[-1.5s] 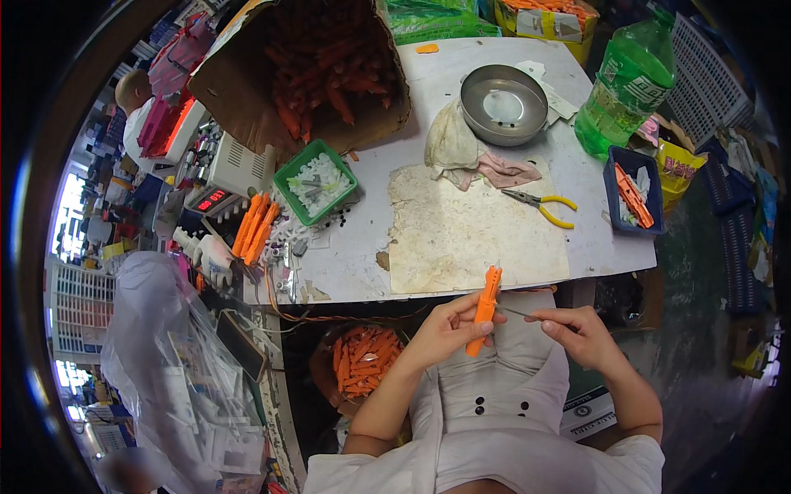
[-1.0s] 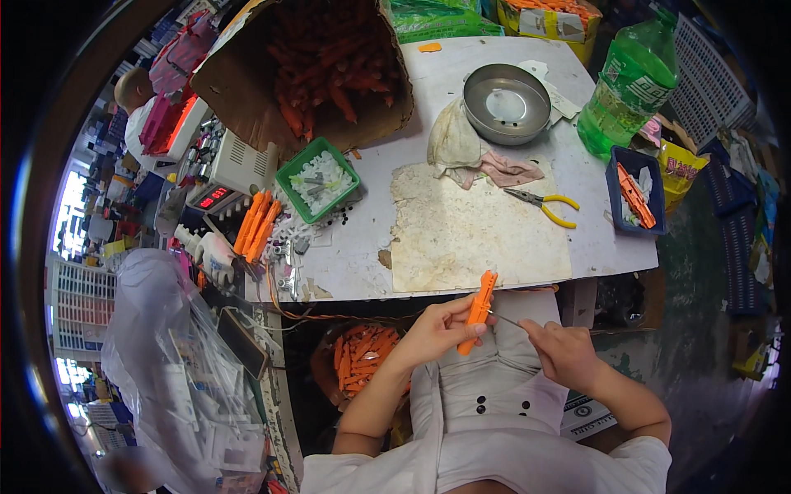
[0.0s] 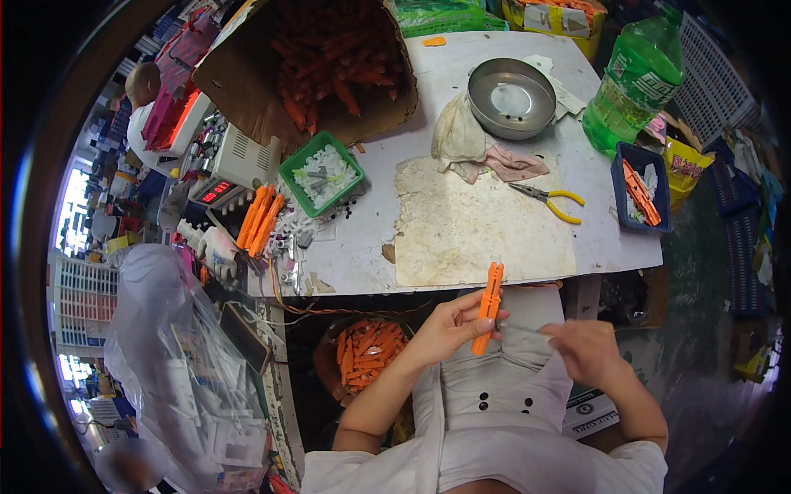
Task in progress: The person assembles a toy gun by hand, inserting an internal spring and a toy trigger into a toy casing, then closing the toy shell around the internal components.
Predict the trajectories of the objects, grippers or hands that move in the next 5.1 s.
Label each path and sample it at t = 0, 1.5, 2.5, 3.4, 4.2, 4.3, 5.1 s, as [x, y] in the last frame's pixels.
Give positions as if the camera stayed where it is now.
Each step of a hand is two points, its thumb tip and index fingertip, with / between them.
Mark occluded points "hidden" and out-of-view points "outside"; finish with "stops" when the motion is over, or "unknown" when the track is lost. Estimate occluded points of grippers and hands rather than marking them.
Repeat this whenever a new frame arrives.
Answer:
orange toy casing half with internal mechanism: [491, 309] [482, 292] stops
orange toy shell cover half: [484, 308] [481, 287] stops
thin screwdriver with blue and clear handle: [540, 331] [539, 297] [529, 309] [533, 302] [534, 306] [537, 306] [529, 310]
left hand: [493, 323]/[499, 292] [479, 305]/[481, 275] [469, 304]/[474, 278] [470, 305]/[474, 280] stops
right hand: [554, 344]/[540, 329] [547, 314]/[542, 294] [533, 324]/[527, 303] [539, 316]/[533, 296] [541, 319]/[533, 302] [540, 319]/[533, 301] [531, 326]/[528, 306]

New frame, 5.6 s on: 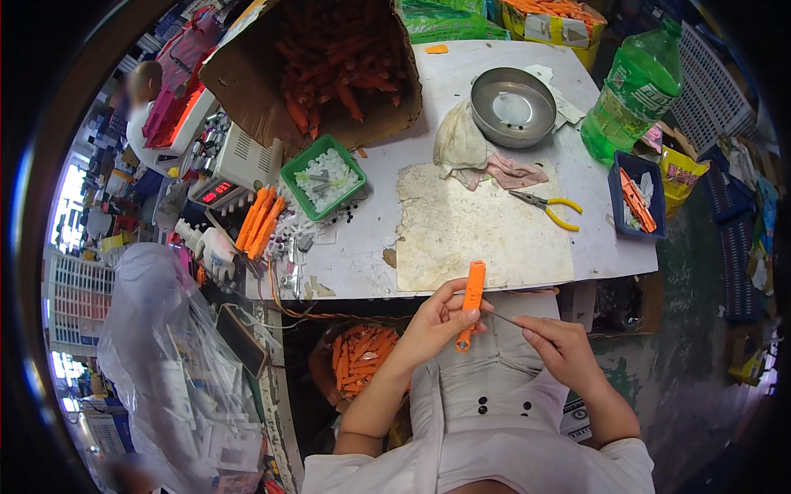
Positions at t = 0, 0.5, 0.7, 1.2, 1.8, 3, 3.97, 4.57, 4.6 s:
orange toy casing half with internal mechanism: [473, 306] [479, 309] [483, 311] [473, 295] [484, 296] [477, 284] [484, 270] [454, 244] [455, 243]
orange toy shell cover half: [470, 304] [476, 306] [479, 308] [466, 293] [480, 294] [471, 284] [479, 272] [451, 247] [453, 246]
thin screwdriver with blue and clear handle: [519, 325] [520, 323] [521, 325] [517, 319] [522, 323] [524, 314] [526, 304] [536, 223] [549, 223]
left hand: [472, 312]/[476, 282] [480, 323]/[482, 285] [481, 328]/[483, 291] [474, 300]/[479, 279] [485, 301]/[486, 280] [480, 293]/[481, 267] [482, 279]/[486, 258] [446, 245]/[452, 227] [447, 247]/[453, 227]
right hand: [525, 333]/[516, 316] [529, 331]/[517, 324] [530, 333]/[516, 329] [528, 331]/[518, 315] [526, 330]/[516, 319] [529, 321]/[518, 310] [531, 312]/[520, 305] [531, 253]/[530, 225] [520, 253]/[522, 224]

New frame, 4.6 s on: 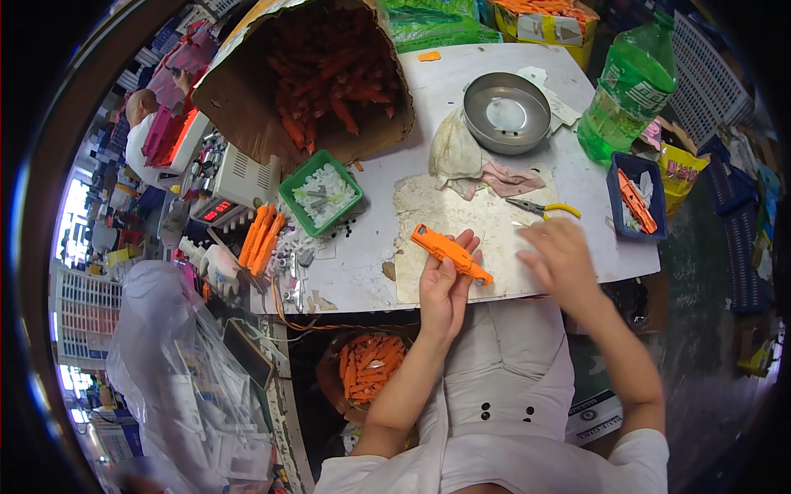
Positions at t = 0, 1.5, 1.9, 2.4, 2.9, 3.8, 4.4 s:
orange toy casing half with internal mechanism: [452, 253] [463, 271] stops
orange toy shell cover half: [449, 257] [473, 202] [482, 203] stops
left hand: [445, 257]/[450, 236] outside/[153, 452] [348, 492]/[336, 461] [402, 366]/[412, 341] [418, 356]/[473, 363] [467, 306]/[451, 273] [458, 300]/[464, 290]
right hand: [518, 260]/[518, 232] [486, 238]/[484, 234] [485, 242]/[482, 237] [481, 247]/[475, 243] [477, 257]/[467, 246] [482, 265]/[461, 252] [478, 265]/[451, 255]

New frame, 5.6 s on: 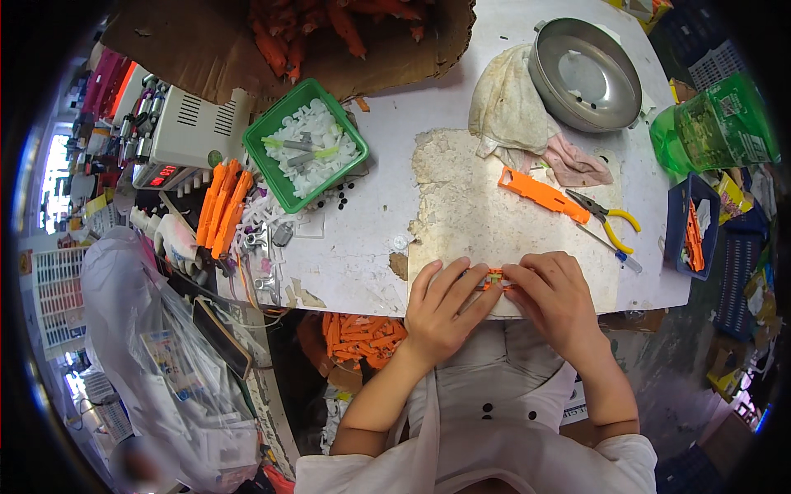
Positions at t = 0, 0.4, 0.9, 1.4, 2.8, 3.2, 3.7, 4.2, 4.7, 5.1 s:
orange toy casing half with internal mechanism: [496, 279] [496, 279] [496, 279] hidden [511, 275] [507, 282] [520, 284] stops
small yellow-green plastic part: [492, 279] [492, 279] [492, 279] hidden hidden [489, 281] [527, 360] [626, 355] hidden hidden
left hand: [485, 299]/[493, 288] [480, 296]/[485, 280] [474, 293]/[477, 277] [476, 290]/[475, 271] [479, 275]/[485, 258] [474, 283]/[480, 278] [511, 356]/[514, 354] [616, 351]/[625, 347] [620, 259]/[627, 241] [284, 182]/[272, 173]
right hand: [512, 295]/[511, 270] [510, 296]/[511, 271] [506, 296]/[511, 274] [502, 293]/[505, 282] [504, 283]/[508, 259] [497, 304]/[514, 268] [519, 372]/[529, 350] [659, 334]/[654, 331] [678, 340]/[673, 336] [626, 318]/[616, 318]

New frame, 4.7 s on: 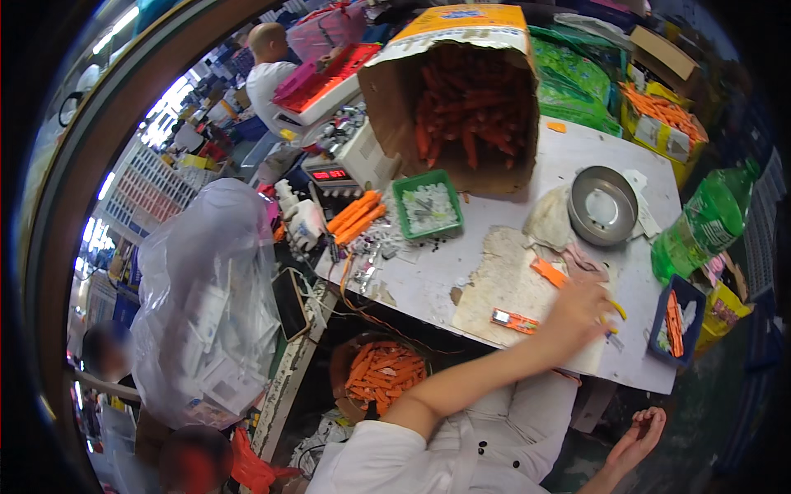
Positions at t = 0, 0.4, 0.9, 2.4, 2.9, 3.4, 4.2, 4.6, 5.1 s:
small white plastic part: hidden hidden hidden hidden [519, 319] [536, 350] [530, 350] [525, 354] [523, 360]
left hand: [601, 325]/[605, 308] [406, 223]/[401, 214] [409, 215]/[406, 214] [429, 186]/[428, 181] [512, 307]/[512, 312] [529, 342]/[528, 343] [523, 342]/[521, 343] [517, 347]/[528, 335] [512, 359]/[522, 329]
right hand: [657, 416]/[653, 413] [600, 366]/[593, 368] [565, 369]/[559, 373] [736, 355]/[725, 359] [550, 346]/[552, 339] [537, 359]/[545, 352] [531, 358]/[539, 349] [531, 359]/[534, 354] [525, 364]/[530, 358]

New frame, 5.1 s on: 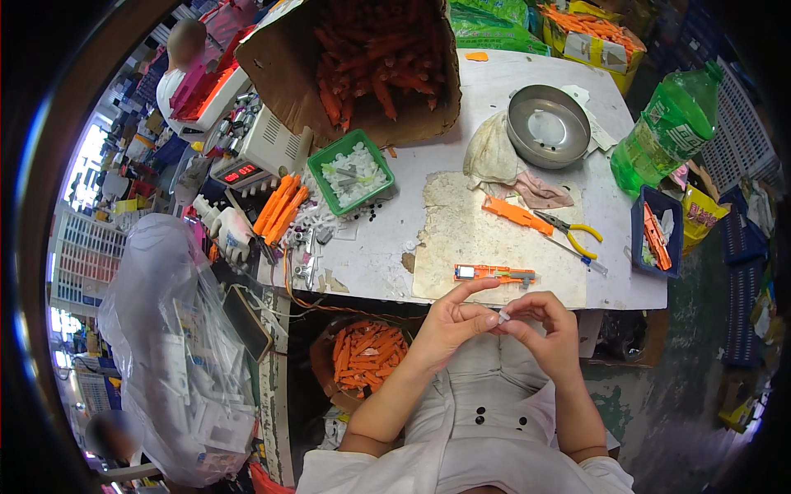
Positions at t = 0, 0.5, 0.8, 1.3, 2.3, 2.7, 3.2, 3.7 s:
orange toy casing half with internal mechanism: [493, 274] [493, 274] [473, 270] [476, 269] [491, 271] [493, 270] [484, 268] [485, 268]
small white plastic part: [504, 316] [489, 288] [481, 274] [481, 275] hidden hidden hidden hidden
left hand: [492, 319]/[492, 281] [476, 310]/[472, 282] [474, 304]/[475, 279] [480, 304]/[483, 281] [477, 309]/[487, 280] [473, 306]/[480, 283] [474, 313]/[490, 296] [476, 313]/[494, 295]
right hand: [507, 320]/[511, 312] [501, 296]/[505, 287] [490, 276]/[492, 268] [487, 274]/[489, 264] [515, 295]/[520, 274] [519, 301]/[527, 275] [497, 295]/[495, 275] [501, 295]/[502, 274]

